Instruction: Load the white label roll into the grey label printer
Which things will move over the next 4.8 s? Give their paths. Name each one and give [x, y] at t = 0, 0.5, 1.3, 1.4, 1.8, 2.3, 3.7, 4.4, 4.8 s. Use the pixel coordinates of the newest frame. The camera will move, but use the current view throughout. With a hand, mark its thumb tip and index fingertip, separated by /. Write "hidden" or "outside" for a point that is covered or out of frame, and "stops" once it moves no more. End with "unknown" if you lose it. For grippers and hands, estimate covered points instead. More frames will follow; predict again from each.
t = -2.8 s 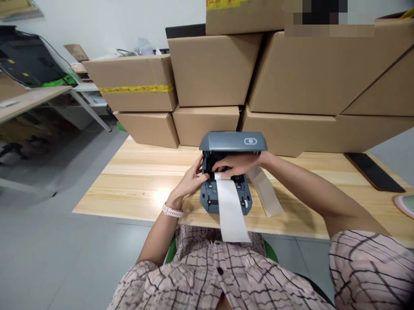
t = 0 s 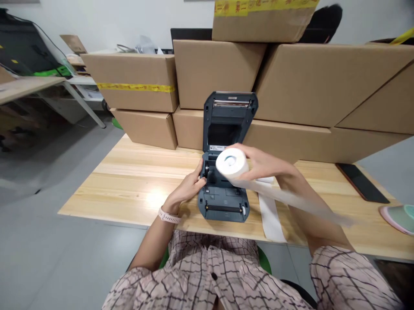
grey label printer's hinged lid: [228, 120] [228, 120] [228, 120] [228, 120] [234, 130] [225, 180] [225, 180] [226, 182] [232, 171]
large white label roll: [232, 164] [220, 173] stops
left hand: [205, 179]/[204, 157] [206, 178]/[203, 158] [221, 199]/[203, 168] [220, 199]/[204, 168] [218, 211]/[194, 175] [214, 196]/[196, 169] [209, 225]/[202, 242] [205, 212]/[198, 187] [193, 194]/[199, 171]
right hand: [235, 180]/[225, 156] [215, 185]/[209, 167] [263, 154]/[257, 141] [273, 120]/[280, 97] [275, 120]/[253, 110] [248, 214]/[234, 197] [223, 207]/[223, 195] [251, 208]/[253, 188] [264, 198]/[257, 171]

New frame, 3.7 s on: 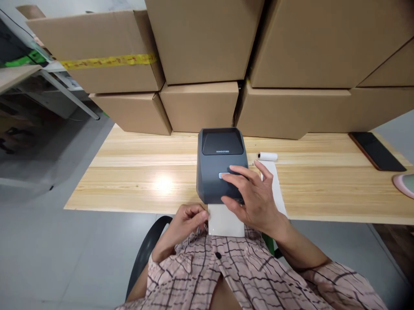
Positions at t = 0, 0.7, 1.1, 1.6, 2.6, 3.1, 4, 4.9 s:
grey label printer's hinged lid: [222, 164] [224, 165] [229, 153] [221, 94] [223, 91] stops
large white label roll: [219, 156] [219, 156] [219, 156] [219, 156] [262, 136] [253, 139] stops
small white paper roll: [268, 157] [268, 157] [268, 157] [268, 157] hidden hidden [221, 153] [220, 161]
left hand: [209, 210]/[203, 226] [203, 197]/[194, 173] [187, 182]/[192, 156] [208, 157]/[200, 134] [201, 163]/[200, 135] [202, 163]/[201, 135] [203, 163]/[199, 136] [206, 162]/[201, 135]
right hand: [221, 192]/[220, 180] [252, 190]/[254, 169] [266, 179]/[257, 149] [238, 69]/[250, 39] [263, 154]/[245, 101] [251, 144]/[251, 119] [217, 158]/[207, 148] [231, 222]/[214, 186]

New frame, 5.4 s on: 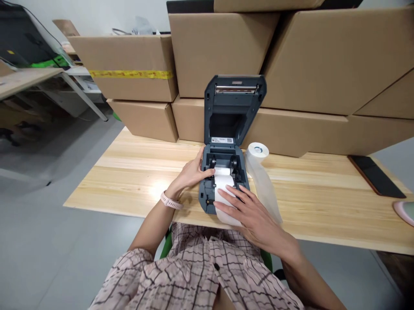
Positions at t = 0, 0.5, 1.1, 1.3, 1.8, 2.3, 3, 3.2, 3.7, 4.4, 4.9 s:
grey label printer's hinged lid: [233, 108] [233, 108] [227, 177] [226, 175] [227, 177] [227, 177] [233, 116] [232, 110] stops
small white paper roll: [223, 172] [223, 172] [223, 172] [223, 172] [223, 172] [223, 172] [223, 172] [223, 172] [221, 174] [301, 171] [265, 175]
left hand: [217, 170]/[209, 146] [211, 158]/[206, 146] [201, 169]/[192, 148] [216, 192]/[198, 164] [196, 201]/[199, 201] [229, 228]/[220, 241] [216, 167]/[207, 146] [216, 170]/[206, 147] [208, 172]/[208, 147] [212, 170]/[208, 147] [210, 169]/[203, 145]
right hand: [233, 216]/[213, 202] [306, 100]/[300, 76] [244, 188]/[230, 174] [241, 192]/[228, 176] [239, 196]/[230, 188] [227, 203]/[224, 188] [253, 114]/[270, 69] [240, 116]/[243, 89] [219, 172]/[211, 173] [297, 176]/[296, 166] [261, 165]/[258, 142]

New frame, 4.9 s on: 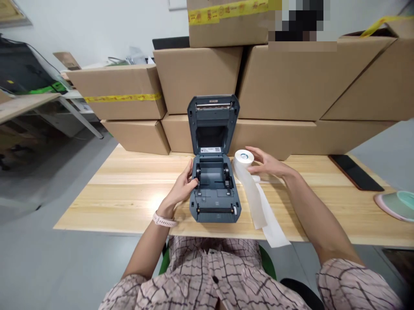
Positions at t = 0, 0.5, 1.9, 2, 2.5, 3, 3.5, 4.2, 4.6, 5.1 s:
grey label printer's hinged lid: [213, 124] [213, 124] [213, 124] [213, 124] [218, 148] [214, 183] [214, 184] [214, 184] [214, 184] [217, 169]
large white label roll: [243, 160] [228, 159] [212, 176] stops
left hand: [201, 178]/[193, 156] [200, 179]/[193, 156] [219, 220]/[220, 197] [217, 220]/[219, 200] [203, 238]/[209, 241] [203, 194]/[194, 173] [180, 211]/[189, 219] [211, 241]/[203, 260] [194, 214]/[187, 190] [189, 202]/[186, 173]
right hand: [249, 171]/[244, 149] [228, 174]/[221, 148] [241, 180]/[230, 176] [255, 133]/[248, 120] [259, 143]/[230, 135] [233, 211]/[220, 195] [234, 212]/[220, 198] [212, 214]/[210, 198] [237, 207]/[241, 181] [244, 200]/[243, 166]

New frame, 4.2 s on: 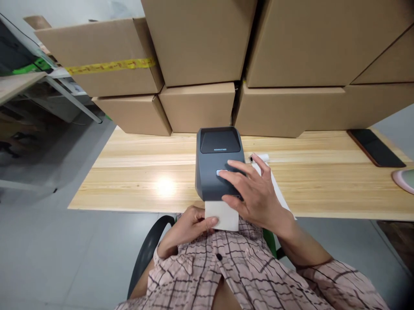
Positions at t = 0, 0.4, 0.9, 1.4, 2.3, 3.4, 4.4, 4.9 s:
grey label printer's hinged lid: [221, 163] [221, 163] [224, 146] [219, 94] stops
large white label roll: [218, 155] [218, 155] [218, 155] [218, 155] [252, 138] [247, 138] stops
small white paper roll: [260, 158] [260, 158] [260, 158] [260, 158] hidden [302, 163] [218, 162] [218, 162]
left hand: [218, 218]/[210, 234] [200, 193]/[191, 170] [194, 182]/[189, 152] [206, 157]/[197, 130] [201, 161]/[198, 137] [201, 161]/[198, 136] [205, 161]/[198, 137] [211, 157]/[200, 137]
right hand: [219, 193]/[217, 177] [246, 185]/[250, 159] [255, 178]/[254, 142] [235, 74]/[240, 53] [255, 155]/[230, 109] [293, 175]/[285, 161] [224, 195]/[211, 187] [233, 226]/[212, 217]

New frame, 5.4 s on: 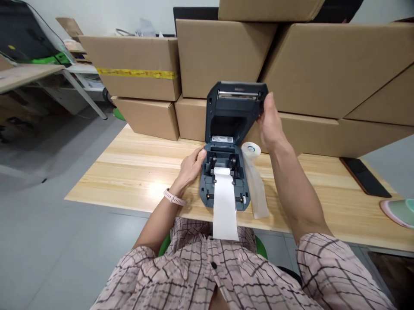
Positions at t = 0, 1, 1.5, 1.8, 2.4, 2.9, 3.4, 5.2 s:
grey label printer's hinged lid: [234, 112] [227, 172] [228, 173] [228, 173] [234, 149] [233, 110] stops
left hand: [204, 149]/[204, 146] [203, 190]/[195, 175] [230, 226]/[219, 238] [224, 224]/[215, 237] [199, 167]/[200, 149] [218, 167]/[206, 143] [209, 168]/[205, 142] [209, 169]/[207, 142]
right hand: [266, 93]/[246, 88] [243, 193]/[234, 180] [241, 192]/[233, 184] [228, 194]/[224, 184] [259, 187]/[267, 142] [248, 105]/[274, 63] [224, 167]/[217, 169] unknown

